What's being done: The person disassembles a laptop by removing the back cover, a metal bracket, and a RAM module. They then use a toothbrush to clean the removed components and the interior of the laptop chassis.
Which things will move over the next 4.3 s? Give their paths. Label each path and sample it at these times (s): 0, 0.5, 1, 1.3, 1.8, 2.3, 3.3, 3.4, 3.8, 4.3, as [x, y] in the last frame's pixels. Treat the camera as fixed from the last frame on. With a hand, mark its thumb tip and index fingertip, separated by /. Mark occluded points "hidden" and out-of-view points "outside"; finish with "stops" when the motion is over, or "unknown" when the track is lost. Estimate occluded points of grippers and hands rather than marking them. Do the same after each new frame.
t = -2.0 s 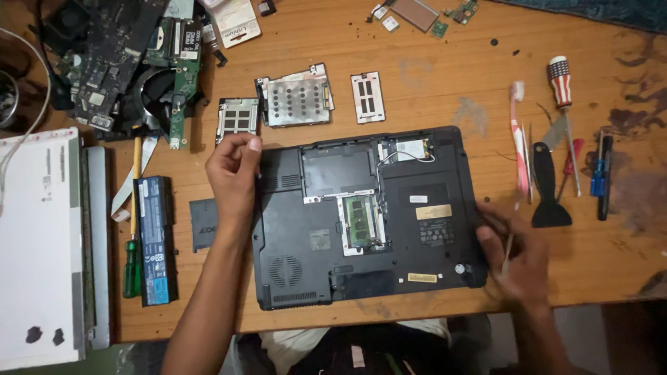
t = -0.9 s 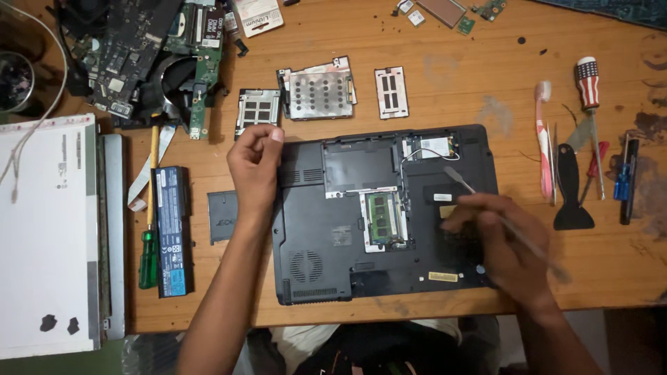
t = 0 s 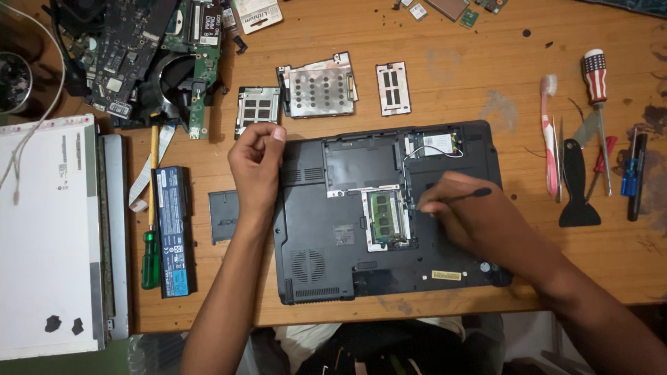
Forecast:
double-ended metal spudger: [453, 199] [478, 191] [481, 194] [483, 196] [457, 207] [459, 208] [463, 211] [461, 212] [458, 211] [452, 210]
right hand: [427, 208]/[426, 205] [443, 196]/[435, 199] [506, 200]/[488, 205] [464, 195]/[445, 206] [449, 216]/[434, 207] [428, 231]/[408, 225] [452, 210]/[446, 203] [450, 211]/[444, 204] [449, 213]/[442, 208] [443, 203]/[434, 204]

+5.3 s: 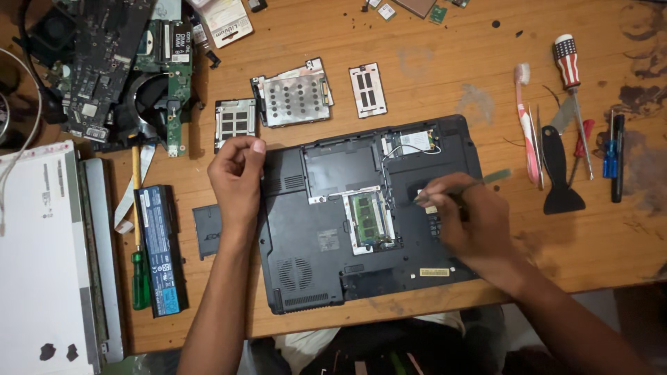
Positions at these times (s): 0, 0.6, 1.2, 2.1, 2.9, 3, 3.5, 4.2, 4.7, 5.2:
double-ended metal spudger: [456, 189] hidden hidden [451, 181] [366, 237] [346, 258] [435, 188] [433, 187] [429, 201] [457, 181]
right hand: [434, 191]/[434, 192] [415, 229]/[396, 220] [403, 200]/[398, 200] [426, 190]/[427, 188] [389, 234]/[381, 225] [379, 245]/[368, 236] [420, 193]/[414, 198] [411, 193]/[417, 197] [417, 208]/[406, 207] [374, 201]/[367, 191]

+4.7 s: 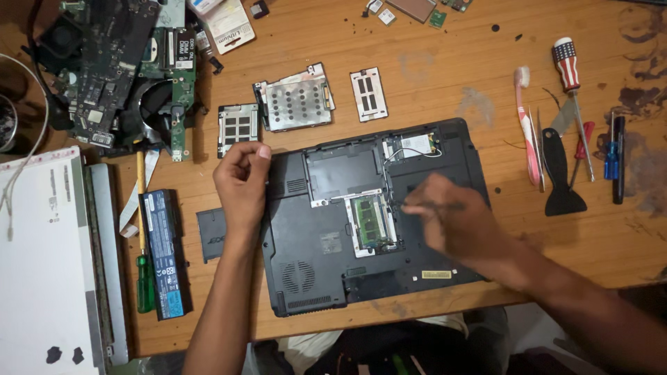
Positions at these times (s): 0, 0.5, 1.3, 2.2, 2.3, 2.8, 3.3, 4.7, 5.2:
double-ended metal spudger: [430, 205] [458, 186] [492, 161] [495, 166] [495, 164] [536, 160] [559, 149] [620, 138] [487, 222]
silver optical drive with yellow label: hidden hidden hidden [487, 195] [488, 194] [500, 187] [511, 181] [541, 168] [476, 155]
left hand: [266, 150]/[268, 152] [263, 148]/[265, 151] [265, 145]/[267, 147] [265, 144]/[267, 148] [265, 145]/[267, 148] [266, 145]/[267, 147] [266, 144]/[268, 146] [267, 143]/[268, 145] [345, 213]/[338, 166]
right hand: [419, 212]/[407, 211] [375, 205]/[368, 195] [491, 172]/[487, 181] [483, 182]/[485, 183] [488, 182]/[490, 184] [513, 178]/[516, 174] [547, 171]/[545, 167] [592, 162]/[593, 147] [504, 177]/[503, 165]

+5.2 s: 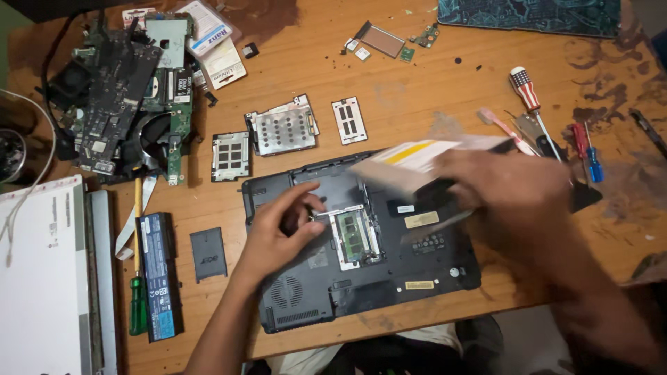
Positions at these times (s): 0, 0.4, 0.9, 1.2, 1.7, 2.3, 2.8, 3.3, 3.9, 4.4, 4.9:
double-ended metal spudger: [446, 224] [461, 172] [472, 135] [474, 140] stops
silver optical drive with yellow label: [427, 164] [317, 175] [324, 168] [324, 165] [321, 161] [314, 156] [311, 151] [308, 150] [306, 148] [280, 157] [293, 156]
pink and white toothbrush: [517, 140] [517, 140] [517, 140] [517, 140] [517, 140] [517, 140] [500, 157] [462, 122] [361, 163] [328, 219] [344, 194]
left hand: [323, 226]/[315, 184] [276, 195]/[278, 160] [293, 201]/[276, 157] [294, 199]/[272, 153] [293, 197]/[270, 151] [284, 193]/[267, 150] [280, 193]/[262, 148] [271, 190]/[263, 152] [297, 207]/[303, 174] [314, 224]/[298, 189] [317, 225]/[310, 190]
right hand: [453, 182]/[449, 171] [372, 202]/[376, 173] [476, 127]/[482, 118] [602, 92]/[601, 90] [601, 112]/[609, 106] [516, 127]/[528, 124] [511, 154]/[512, 148] [491, 113]/[489, 104] [406, 163]/[405, 154] [362, 227]/[360, 226] [372, 209]/[374, 213]

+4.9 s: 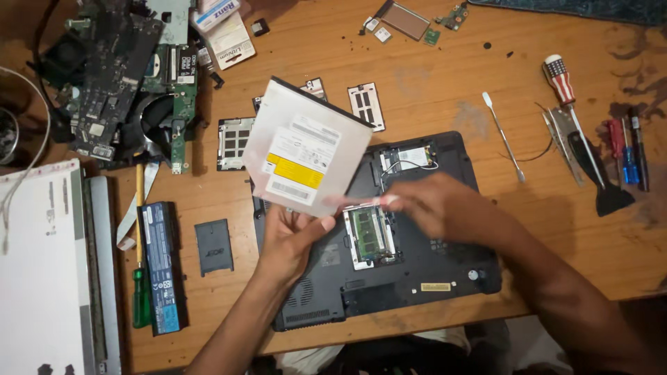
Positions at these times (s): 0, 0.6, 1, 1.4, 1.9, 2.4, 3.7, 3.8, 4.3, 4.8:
silver optical drive with yellow label: [308, 148] [312, 150] [314, 146] [313, 148] [321, 152] [327, 152] [331, 148] [329, 153] [317, 150] [308, 147]
pink and white toothbrush: [386, 200] [382, 206] [366, 216] [378, 203] [388, 158] [383, 158] [342, 225] [381, 177] [408, 147] [392, 173]
right hand: [390, 207]/[391, 210] [398, 206]/[391, 211] [383, 217]/[387, 221] [390, 205]/[384, 210] [408, 168]/[409, 160] [408, 169]/[409, 167] [377, 227]/[379, 219] [406, 175]/[400, 177] [431, 157]/[431, 156] [422, 179]/[420, 178]

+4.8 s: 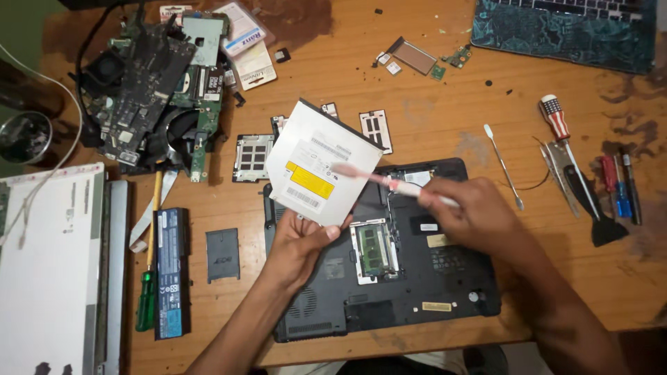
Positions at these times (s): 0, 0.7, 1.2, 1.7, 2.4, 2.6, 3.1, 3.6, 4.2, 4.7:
silver optical drive with yellow label: [323, 165] [313, 168] [324, 170] [288, 210] [313, 202] [312, 199] [294, 186] [295, 185] [301, 187] [297, 191]
pink and white toothbrush: [404, 187] [389, 220] [441, 148] [434, 187] [365, 258] [373, 252] [371, 240] [366, 250] [367, 247] [366, 233]
left hand: [337, 235]/[332, 197] [313, 219]/[323, 188] [318, 227]/[321, 194] [284, 230]/[265, 217] [309, 222]/[302, 200] [314, 221]/[300, 199] [294, 218]/[292, 195] [305, 222]/[297, 197] [304, 222]/[295, 196] [298, 220]/[294, 197]
right hand: [428, 201]/[426, 199] [417, 216]/[418, 210] [451, 162]/[455, 166] [439, 200]/[432, 207] [388, 259]/[393, 260] [391, 255]/[394, 255] [393, 251]/[390, 245] [388, 254]/[389, 257] [385, 254]/[385, 253] [383, 247]/[384, 248]

